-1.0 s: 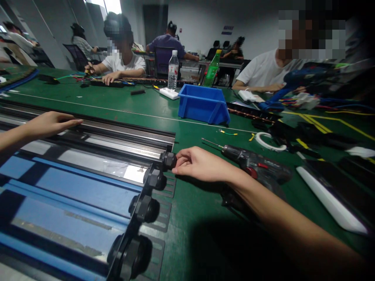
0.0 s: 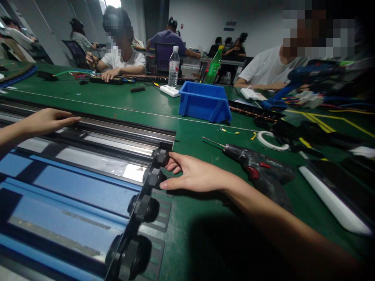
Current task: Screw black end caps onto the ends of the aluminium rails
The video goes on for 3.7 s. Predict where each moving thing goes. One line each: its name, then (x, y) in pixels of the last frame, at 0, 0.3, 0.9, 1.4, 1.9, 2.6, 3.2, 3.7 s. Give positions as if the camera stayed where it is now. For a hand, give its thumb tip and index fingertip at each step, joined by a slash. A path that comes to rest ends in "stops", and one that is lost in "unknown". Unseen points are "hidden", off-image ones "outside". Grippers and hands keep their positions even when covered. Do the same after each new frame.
left hand: (79, 121)/(77, 120) (79, 121)/(77, 120) (79, 120)/(77, 120) (79, 121)/(77, 120) (80, 121)/(79, 121) (82, 123)/(82, 124) (81, 124)/(80, 127) (79, 125)/(79, 128)
right hand: (161, 188)/(160, 167) (161, 185)/(161, 168) (167, 170)/(163, 154) (169, 173)/(164, 149) (148, 196)/(156, 150) outside outside outside

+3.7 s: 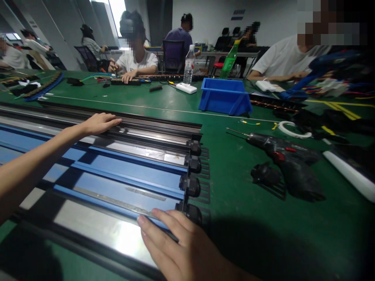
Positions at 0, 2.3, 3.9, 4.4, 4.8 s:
black end cap: (265, 176) (265, 173) (210, 149) stops
left hand: (121, 122)/(117, 125) (138, 128)/(132, 129) (191, 124)/(182, 131) stops
right hand: (155, 250)/(141, 232) (275, 180)/(265, 168) (226, 168)/(216, 150) (289, 126)/(282, 120) unknown

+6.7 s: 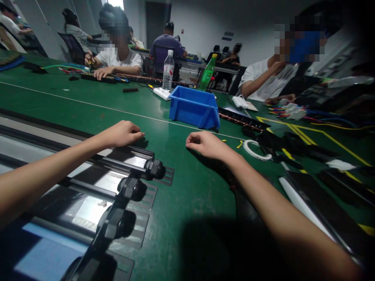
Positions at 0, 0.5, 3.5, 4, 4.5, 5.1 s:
cordless drill: (243, 201) (243, 201) (232, 173) (224, 171) (233, 172) (239, 178)
left hand: (145, 135)/(136, 141) (145, 135)/(136, 141) (144, 134)/(134, 141) (144, 131)/(135, 138) (148, 122)/(139, 125) (153, 170)/(142, 162)
right hand: (188, 145)/(187, 146) (188, 142)/(187, 143) (232, 165)/(224, 171) (228, 169)/(208, 171) (234, 166)/(222, 177) (239, 171)/(230, 185)

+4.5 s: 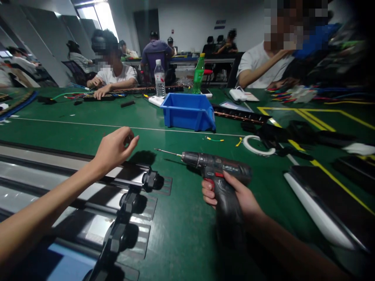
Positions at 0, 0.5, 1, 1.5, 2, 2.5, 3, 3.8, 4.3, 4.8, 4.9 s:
cordless drill: (223, 178) (231, 183) (227, 184) (224, 185) (220, 185) stops
left hand: (139, 139)/(132, 143) (149, 183)/(139, 177) (148, 187)/(141, 177) (146, 187)/(141, 178) (146, 186)/(141, 186) stops
right hand: (222, 172)/(213, 184) (231, 176)/(222, 191) unknown

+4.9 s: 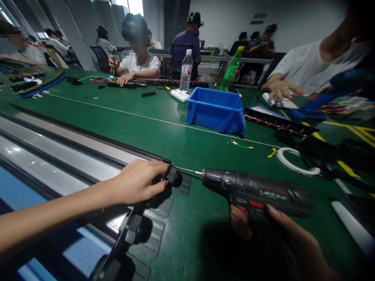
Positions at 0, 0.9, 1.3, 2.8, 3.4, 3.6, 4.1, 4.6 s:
cordless drill: (259, 201) (258, 200) (257, 199) hidden (258, 196) (261, 195) (267, 194) (312, 216)

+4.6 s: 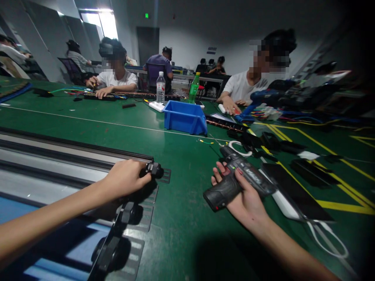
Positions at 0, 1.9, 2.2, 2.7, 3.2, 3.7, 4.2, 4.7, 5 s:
cordless drill: (240, 176) (240, 195) (211, 177) (212, 178) stops
left hand: (150, 173)/(143, 174) (152, 171)/(143, 174) (147, 160)/(139, 158) (148, 167)/(153, 154) (148, 166)/(151, 162) (147, 164)/(148, 164) (147, 163)/(147, 164) (146, 165)/(148, 166) (148, 167)/(150, 161)
right hand: (232, 170)/(225, 164) (241, 191)/(218, 185) (216, 169)/(194, 173) (214, 171)/(194, 176) stops

